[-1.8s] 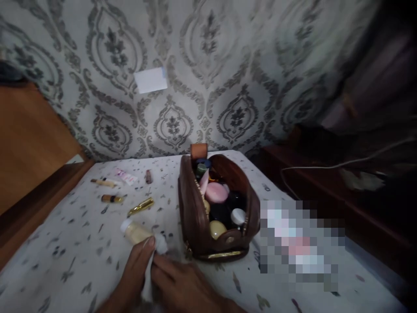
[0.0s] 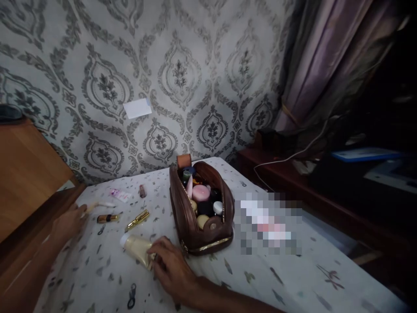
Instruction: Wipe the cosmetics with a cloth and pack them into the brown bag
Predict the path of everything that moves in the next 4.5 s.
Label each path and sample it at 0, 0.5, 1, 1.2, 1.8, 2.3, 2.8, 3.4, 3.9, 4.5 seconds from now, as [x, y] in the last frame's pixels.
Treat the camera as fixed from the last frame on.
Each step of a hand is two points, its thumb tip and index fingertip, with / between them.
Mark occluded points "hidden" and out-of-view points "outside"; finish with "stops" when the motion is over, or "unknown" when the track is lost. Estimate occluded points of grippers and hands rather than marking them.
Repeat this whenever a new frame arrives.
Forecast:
white cloth: [129, 266] [138, 285] [137, 231] [137, 246] [153, 271] [153, 299] [147, 272] [154, 248] [151, 250] [151, 255]
slim beige cosmetic tube with metallic cap: [89, 209] [144, 241] [154, 264] [147, 256] [154, 241] [173, 266] [181, 256] [222, 173] [189, 176] hidden
left hand: [88, 210]/[88, 213] [154, 248]/[151, 239] [152, 219]/[142, 228] [138, 208]/[139, 229] [166, 249]/[161, 240] [170, 267]/[166, 294] [161, 251]/[158, 248] [162, 224]/[161, 230] [160, 233]/[161, 245] [160, 235]/[161, 248]
right hand: [156, 264]/[146, 256] [148, 274]/[141, 256] [161, 300]/[152, 286] [157, 300]/[144, 283] [164, 281]/[160, 268] [181, 259]/[173, 234] [198, 242]/[194, 248] [243, 164]/[232, 165] [193, 166]/[190, 169] [190, 175]/[188, 176]

